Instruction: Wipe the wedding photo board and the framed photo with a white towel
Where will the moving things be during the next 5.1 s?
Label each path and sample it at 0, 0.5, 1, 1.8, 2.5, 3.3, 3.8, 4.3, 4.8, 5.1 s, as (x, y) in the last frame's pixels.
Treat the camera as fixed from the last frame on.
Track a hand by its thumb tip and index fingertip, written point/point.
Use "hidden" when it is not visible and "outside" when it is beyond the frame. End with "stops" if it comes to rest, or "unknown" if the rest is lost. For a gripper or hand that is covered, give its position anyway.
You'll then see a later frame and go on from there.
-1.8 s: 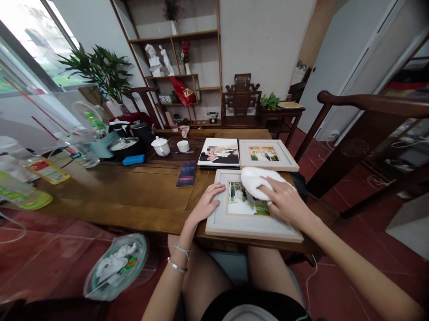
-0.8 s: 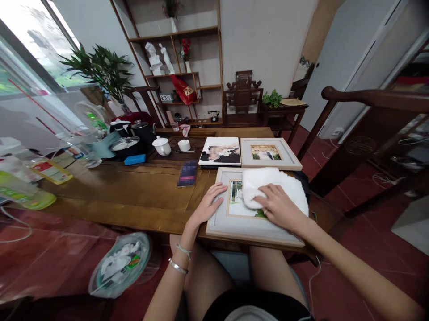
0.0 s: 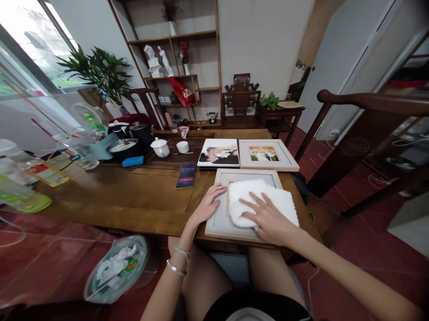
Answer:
white towel: (261, 203) (272, 176) (262, 226) (282, 218) (259, 178) (265, 177) (264, 175) (271, 207) (280, 204) (276, 192)
right hand: (258, 227)/(240, 217) (266, 191)/(253, 183) (260, 251)/(237, 239) (274, 231)/(258, 226) (260, 187)/(245, 189) (270, 188)/(255, 183) (270, 182)/(254, 181) (282, 222)/(262, 220) (274, 223)/(258, 215) (276, 210)/(258, 198)

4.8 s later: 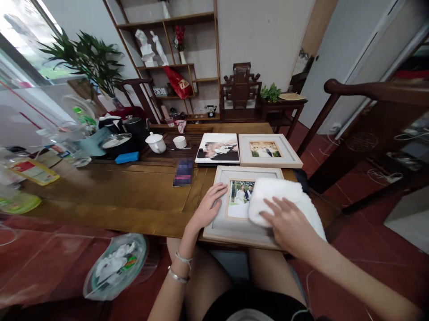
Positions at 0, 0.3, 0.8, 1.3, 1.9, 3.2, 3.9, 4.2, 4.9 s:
white towel: (283, 204) (279, 192) (275, 229) (272, 187) (270, 190) (244, 177) (243, 177) (295, 177) (274, 174)
right hand: (277, 225)/(260, 216) (278, 211)/(259, 197) (274, 254)/(247, 243) (268, 204)/(251, 194) (259, 202)/(246, 195) (246, 187)/(233, 188) (246, 190)/(228, 185) (288, 184)/(274, 185) (276, 191)/(259, 180)

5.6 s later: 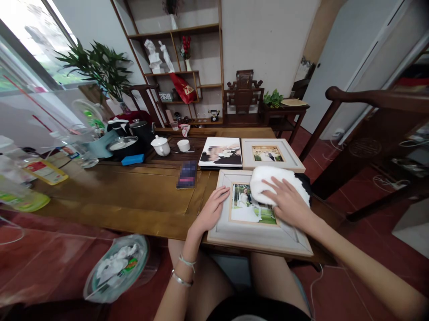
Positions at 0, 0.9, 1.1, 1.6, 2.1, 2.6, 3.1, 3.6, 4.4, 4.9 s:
white towel: (277, 186) (273, 179) (265, 197) (277, 199) (251, 232) (301, 223) (285, 195) (277, 184) (276, 191) (259, 226)
right hand: (278, 205)/(259, 193) (271, 196)/(254, 185) (261, 214)/(243, 203) (275, 217)/(256, 209) (225, 248)/(220, 236) (304, 245)/(283, 241) (281, 213)/(266, 204) (279, 202)/(261, 191) (271, 207)/(254, 200) (246, 250)/(232, 239)

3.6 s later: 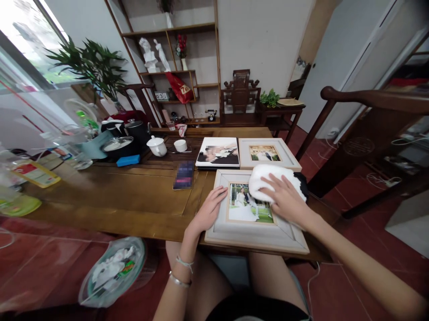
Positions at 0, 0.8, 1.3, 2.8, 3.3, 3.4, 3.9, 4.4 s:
white towel: (274, 184) (273, 191) (257, 225) (252, 178) (262, 177) (248, 178) (275, 174) (265, 218)
right hand: (276, 202)/(258, 191) (268, 207)/(252, 200) (244, 251)/(229, 239) (254, 189)/(237, 186) (259, 189)/(244, 183) (243, 189)/(230, 184) (280, 187)/(260, 182) (275, 237)/(245, 228)

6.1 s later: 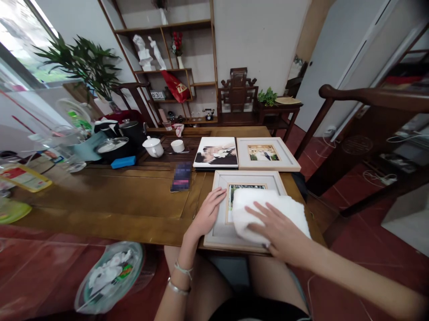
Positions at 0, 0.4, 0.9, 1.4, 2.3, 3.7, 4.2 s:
white towel: (269, 216) (260, 183) (265, 219) (263, 200) (265, 197) (259, 212) (276, 233)
right hand: (273, 242)/(246, 227) (270, 201)/(245, 191) (277, 244)/(247, 233) (267, 221)/(244, 212) (265, 217)/(244, 208) (240, 228)/(232, 217) (265, 258)/(251, 251)

